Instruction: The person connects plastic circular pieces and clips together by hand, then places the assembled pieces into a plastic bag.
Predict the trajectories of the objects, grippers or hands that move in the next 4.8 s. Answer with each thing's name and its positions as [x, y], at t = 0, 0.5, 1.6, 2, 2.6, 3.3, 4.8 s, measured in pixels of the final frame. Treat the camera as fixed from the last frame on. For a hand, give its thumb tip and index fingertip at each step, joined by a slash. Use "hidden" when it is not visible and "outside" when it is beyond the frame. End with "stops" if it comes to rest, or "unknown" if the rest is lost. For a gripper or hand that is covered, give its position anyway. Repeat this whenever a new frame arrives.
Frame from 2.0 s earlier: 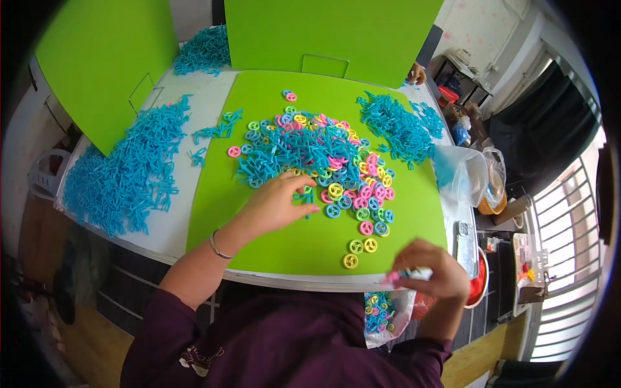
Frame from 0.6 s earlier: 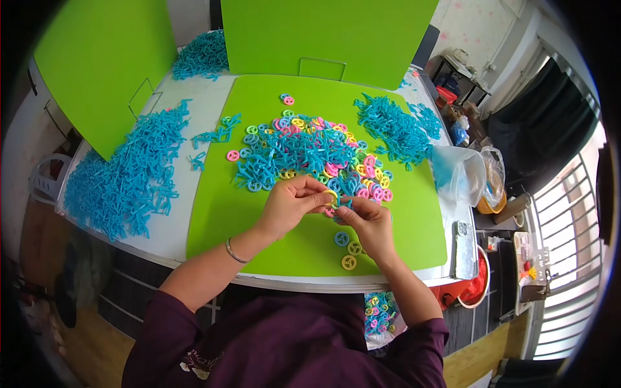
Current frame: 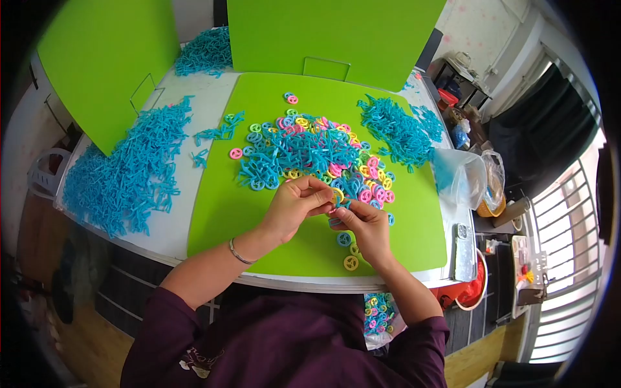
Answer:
blue plastic clip: [343, 205] [342, 208] [346, 223] [356, 219] [359, 215] [340, 223] [332, 225]
yellow plastic wheel: [337, 196] [336, 200] [347, 225] [350, 235] [359, 231] [339, 234] [329, 233]
yellow plastic wheel: hidden hidden hidden [334, 183] [326, 194] [328, 214] [325, 216]
left hand: [329, 192]/[329, 191] [330, 197]/[330, 198] [329, 195]/[332, 194] [328, 189]/[326, 184] [325, 197]/[324, 190] [321, 208]/[320, 210] [318, 207]/[322, 207]
right hand: [339, 209]/[335, 210] [341, 214]/[342, 207] [348, 224]/[345, 215] [361, 209]/[355, 202] [355, 208]/[351, 208] [337, 211]/[335, 212] [337, 220]/[330, 209]

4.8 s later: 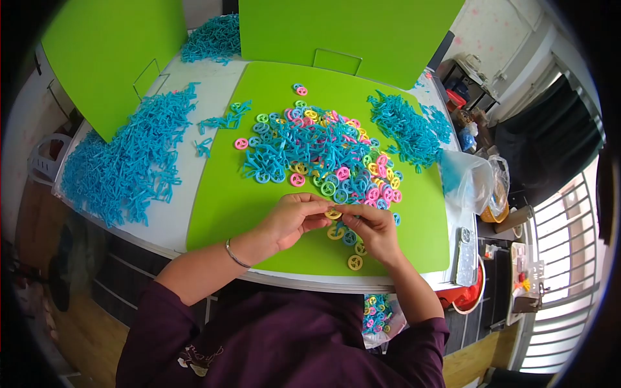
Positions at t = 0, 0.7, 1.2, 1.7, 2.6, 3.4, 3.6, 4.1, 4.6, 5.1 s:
blue plastic clip: [340, 223] [343, 223] [343, 225] [342, 224] [365, 238] hidden hidden hidden hidden hidden
yellow plastic wheel: [336, 232] [340, 235] [341, 239] [339, 237] [361, 253] hidden hidden hidden hidden hidden
yellow plastic wheel: [333, 213] [334, 211] [334, 214] [336, 209] [354, 226] hidden hidden hidden hidden hidden
yellow plastic wheel: hidden hidden hidden hidden hidden [305, 204] [305, 204] [305, 204] [298, 189] [327, 193]
left hand: [325, 203]/[330, 204] [332, 200]/[332, 203] [333, 205]/[328, 209] [327, 199]/[330, 203] [295, 175]/[292, 165] [309, 197]/[304, 188] [312, 188]/[311, 179] [316, 202]/[312, 180] [303, 198]/[298, 182] [323, 190]/[326, 190]
right hand: [345, 219]/[338, 207] [346, 218]/[341, 210] [346, 215]/[342, 210] [348, 212]/[345, 205] [368, 224]/[361, 221] [343, 209]/[344, 191] [325, 189]/[327, 174] [366, 177]/[367, 165] [350, 201]/[343, 185] [348, 199]/[344, 195]

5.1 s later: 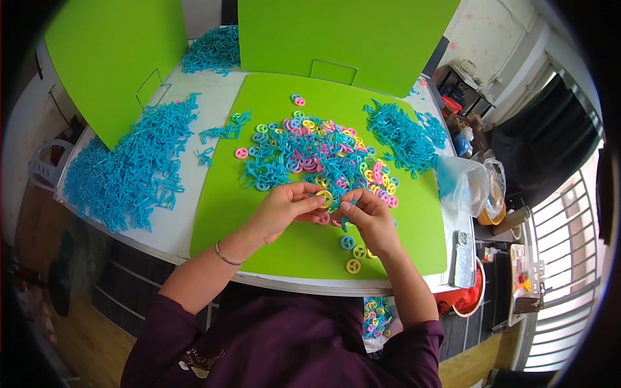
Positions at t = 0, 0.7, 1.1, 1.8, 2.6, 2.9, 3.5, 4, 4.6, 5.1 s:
blue plastic clip: [343, 211] [334, 222] [334, 221] [372, 202] [362, 201] [350, 212] [337, 202] [336, 205] [346, 210] hidden
yellow plastic wheel: [324, 199] [323, 215] [326, 210] [364, 190] [348, 206] [342, 222] [336, 218] [326, 223] hidden hidden
yellow plastic wheel: hidden hidden hidden hidden [313, 203] [321, 192] [326, 192] [327, 199] [332, 208] hidden
left hand: [321, 196]/[324, 196] [319, 203]/[320, 209] [320, 202]/[319, 211] [310, 194]/[307, 186] [306, 207]/[315, 199] [322, 195]/[322, 192] [318, 189]/[324, 187] [320, 194]/[326, 192] [313, 179]/[314, 170] [301, 202]/[296, 191]
right hand: [345, 204]/[341, 200] [331, 215]/[326, 209] [335, 205]/[331, 201] [378, 191]/[371, 173] [357, 207]/[358, 197] [346, 210]/[345, 190] [343, 202]/[337, 201] [333, 213]/[332, 210] [344, 216]/[348, 204] [398, 300]/[392, 280]

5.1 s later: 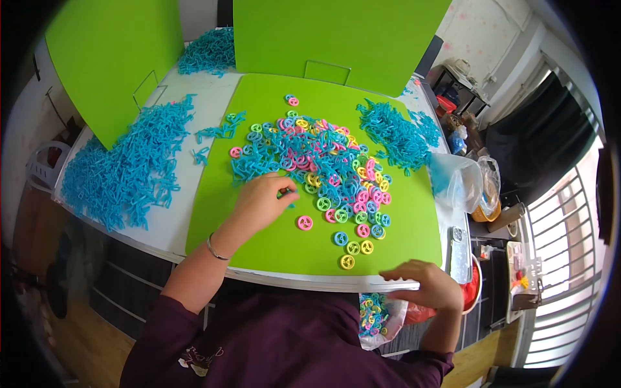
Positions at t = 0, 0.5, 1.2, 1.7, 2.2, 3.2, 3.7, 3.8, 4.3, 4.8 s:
blue plastic clip: [286, 193] [309, 200] [345, 206] [332, 200] [326, 201] [328, 201] [330, 198] [326, 203] [373, 194] [344, 212]
pink plastic wheel: [305, 223] [305, 223] [309, 205] [311, 192] [310, 192] [316, 191] [316, 188] [309, 184] [329, 205] [347, 224]
pink plastic wheel: [331, 215] [331, 215] [331, 215] hidden hidden hidden hidden hidden [331, 219] [333, 201]
left hand: [294, 199]/[290, 188] [306, 188]/[306, 177] [312, 210]/[311, 204] [309, 189]/[314, 187] [309, 193]/[313, 190] [308, 191]/[315, 185] [313, 188]/[319, 184] [304, 182]/[309, 180] [328, 222]/[333, 214] [325, 204]/[328, 201]
right hand: [392, 295]/[386, 274] [320, 200]/[332, 165] [340, 207]/[336, 200] [333, 201]/[326, 197] [325, 207]/[323, 200] [327, 206]/[328, 192] [323, 210]/[327, 188] [325, 219]/[328, 193] [375, 191]/[367, 187] [342, 196]/[337, 190]

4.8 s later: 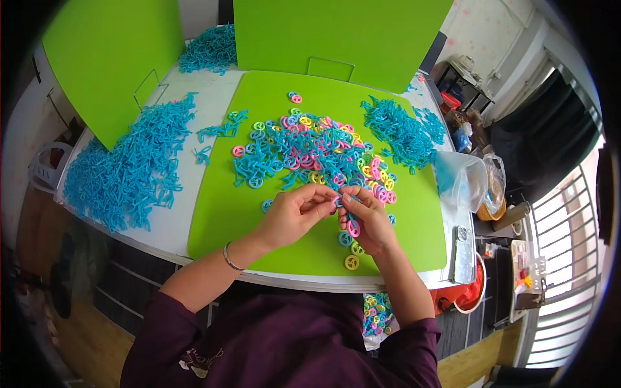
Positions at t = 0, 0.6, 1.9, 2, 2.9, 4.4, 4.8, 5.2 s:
blue plastic clip: [348, 212] [344, 211] [335, 214] [336, 216] [340, 200] hidden hidden hidden
pink plastic wheel: [352, 227] [343, 227] [332, 227] [334, 230] [337, 217] hidden hidden hidden
blue plastic clip: hidden hidden hidden hidden hidden [370, 201] [344, 206] [340, 208]
right hand: [346, 196]/[341, 189] [350, 194]/[339, 192] [336, 207]/[335, 191] [337, 207]/[335, 191] [338, 210]/[342, 190] [366, 204]/[363, 195] [348, 211]/[348, 204] [337, 216]/[337, 207]

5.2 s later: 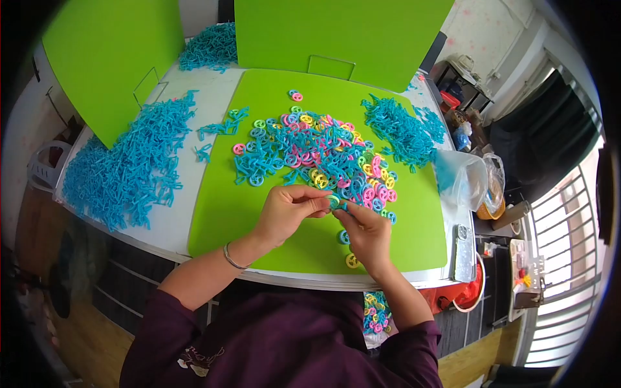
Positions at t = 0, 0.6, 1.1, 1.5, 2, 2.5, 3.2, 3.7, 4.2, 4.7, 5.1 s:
blue plastic clip: [342, 206] [340, 207] [340, 205] [339, 204] [374, 217] [385, 207] [344, 221] [341, 222] [345, 222] [346, 222] [348, 215]
green plastic wheel: [333, 201] [333, 199] [332, 198] [336, 197] [353, 222] [380, 230] [344, 235] [339, 234] [343, 235] stops
green plastic wheel: hidden hidden hidden hidden hidden [342, 207] [331, 213] [335, 210] [338, 209] stops
left hand: [324, 202]/[328, 195] [322, 193]/[327, 192] [324, 195]/[326, 196] [328, 198]/[330, 194] [339, 213]/[344, 204] [349, 205]/[341, 203] [327, 205]/[329, 209] [328, 206]/[330, 210] [334, 207]/[322, 214] [334, 220]/[342, 199] [333, 212]/[338, 209]
right hand: [338, 214]/[339, 205] [339, 212]/[333, 209] [339, 212]/[340, 200] [339, 213]/[340, 197] [370, 220]/[368, 210] [382, 203]/[373, 194] [339, 214]/[338, 211] [344, 205]/[341, 206] [346, 208]/[340, 205] [351, 206]/[345, 200] [345, 211]/[340, 198]

